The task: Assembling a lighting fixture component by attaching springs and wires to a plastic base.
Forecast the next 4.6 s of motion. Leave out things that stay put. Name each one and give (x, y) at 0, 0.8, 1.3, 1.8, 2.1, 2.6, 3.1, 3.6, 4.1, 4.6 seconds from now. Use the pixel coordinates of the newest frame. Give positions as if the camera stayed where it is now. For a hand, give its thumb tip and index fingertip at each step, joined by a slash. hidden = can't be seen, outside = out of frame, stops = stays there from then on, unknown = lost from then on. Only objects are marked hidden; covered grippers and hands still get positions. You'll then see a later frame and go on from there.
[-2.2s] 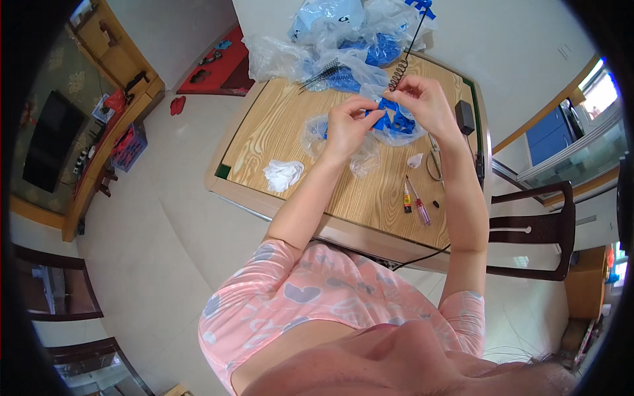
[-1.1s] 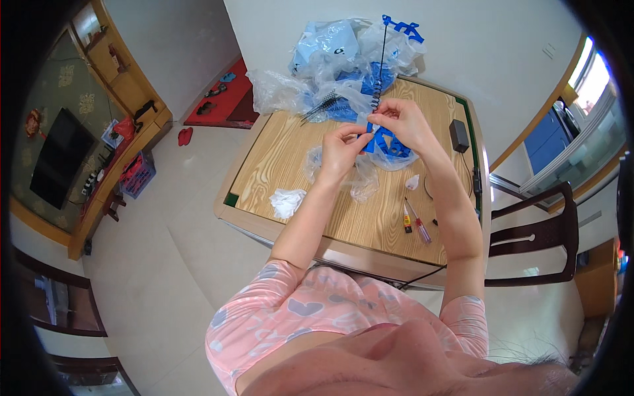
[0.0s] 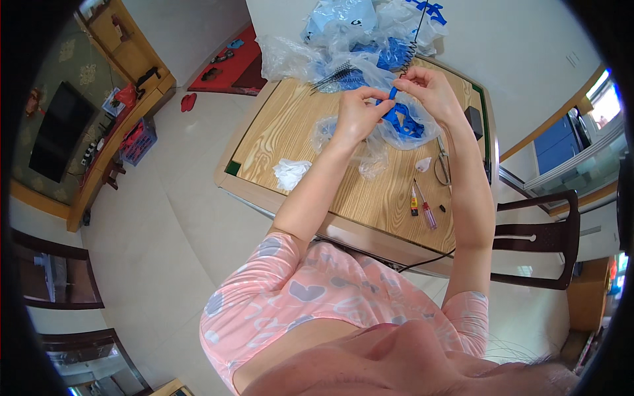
black coiled antenna wire with blue tip: (411, 51) (412, 52) (414, 53) (416, 64) (451, 82) (424, 114) (420, 111) (415, 106) (413, 93) (412, 82)
blue plastic base: (388, 102) (390, 104) (391, 105) (390, 110) (384, 137) (380, 148) (380, 147) (381, 147) (382, 141) (382, 134)
left hand: (392, 103)/(389, 100) (394, 104)/(390, 100) (393, 106)/(390, 101) (391, 111)/(389, 106) (387, 135)/(387, 129) (384, 148)/(383, 140) (384, 147)/(384, 139) (384, 147)/(384, 139) (385, 140)/(384, 132) (385, 133)/(383, 127)
right hand: (396, 82)/(396, 84) (397, 84)/(399, 86) (398, 85)/(402, 87) (402, 90)/(404, 89) (413, 101)/(414, 99) (396, 136)/(402, 132) (395, 133)/(401, 131) (393, 130)/(402, 129) (392, 121)/(397, 121) (391, 113)/(398, 114)

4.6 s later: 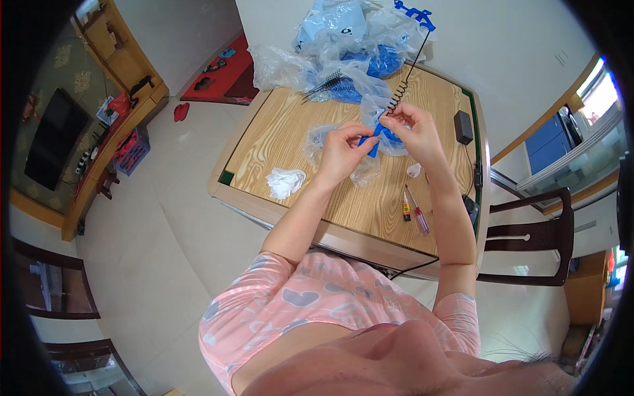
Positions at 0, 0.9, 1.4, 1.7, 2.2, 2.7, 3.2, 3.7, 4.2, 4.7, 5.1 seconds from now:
black coiled antenna wire with blue tip: (401, 89) (402, 72) (403, 74) (402, 73) (401, 72) (400, 72) (400, 73) (374, 58) (368, 59) (375, 81) (389, 174)
blue plastic base: (372, 142) (375, 129) (375, 131) (375, 130) (375, 130) (375, 130) (375, 130) (365, 117) (364, 121) (364, 129) (371, 197)
left hand: (375, 141)/(374, 135) (377, 127)/(376, 123) (379, 129)/(377, 125) (378, 130)/(376, 124) (378, 128)/(376, 122) (378, 128)/(375, 122) (376, 127)/(376, 122) (369, 112)/(365, 111) (367, 115)/(365, 115) (368, 124)/(365, 122) (372, 196)/(371, 192)
right hand: (381, 121)/(388, 121) (385, 105)/(388, 106) (384, 109)/(390, 110) (384, 107)/(389, 108) (382, 107)/(387, 107) (382, 107)/(387, 107) (383, 107)/(386, 107) (392, 111)/(390, 105) (391, 117)/(388, 113) (391, 124)/(389, 121) (408, 180)/(408, 174)

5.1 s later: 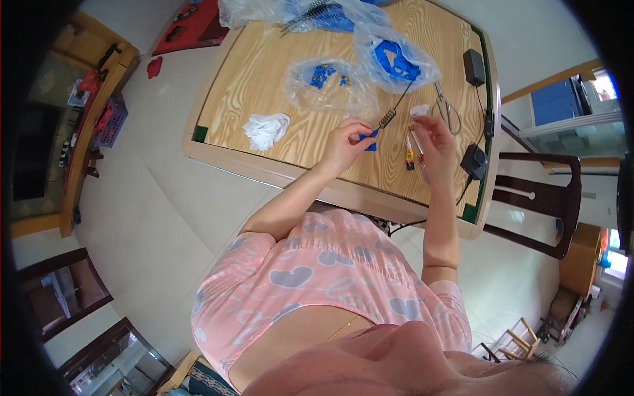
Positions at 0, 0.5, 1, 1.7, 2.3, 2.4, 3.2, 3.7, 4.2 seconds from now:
black coiled antenna wire with blue tip: (390, 115) (397, 141) (391, 143) (394, 142) (395, 140) stops
blue plastic base: (369, 142) (373, 152) (374, 157) (376, 156) stops
left hand: (370, 140)/(369, 136) (371, 154)/(372, 149) (374, 158)/(375, 152) (378, 157)/(377, 150) (377, 164)/(379, 144) (377, 164)/(379, 145) (384, 151)/(384, 141) stops
right hand: (415, 127)/(415, 119) (395, 156)/(404, 138) (395, 142)/(395, 134) (396, 138)/(398, 137) stops

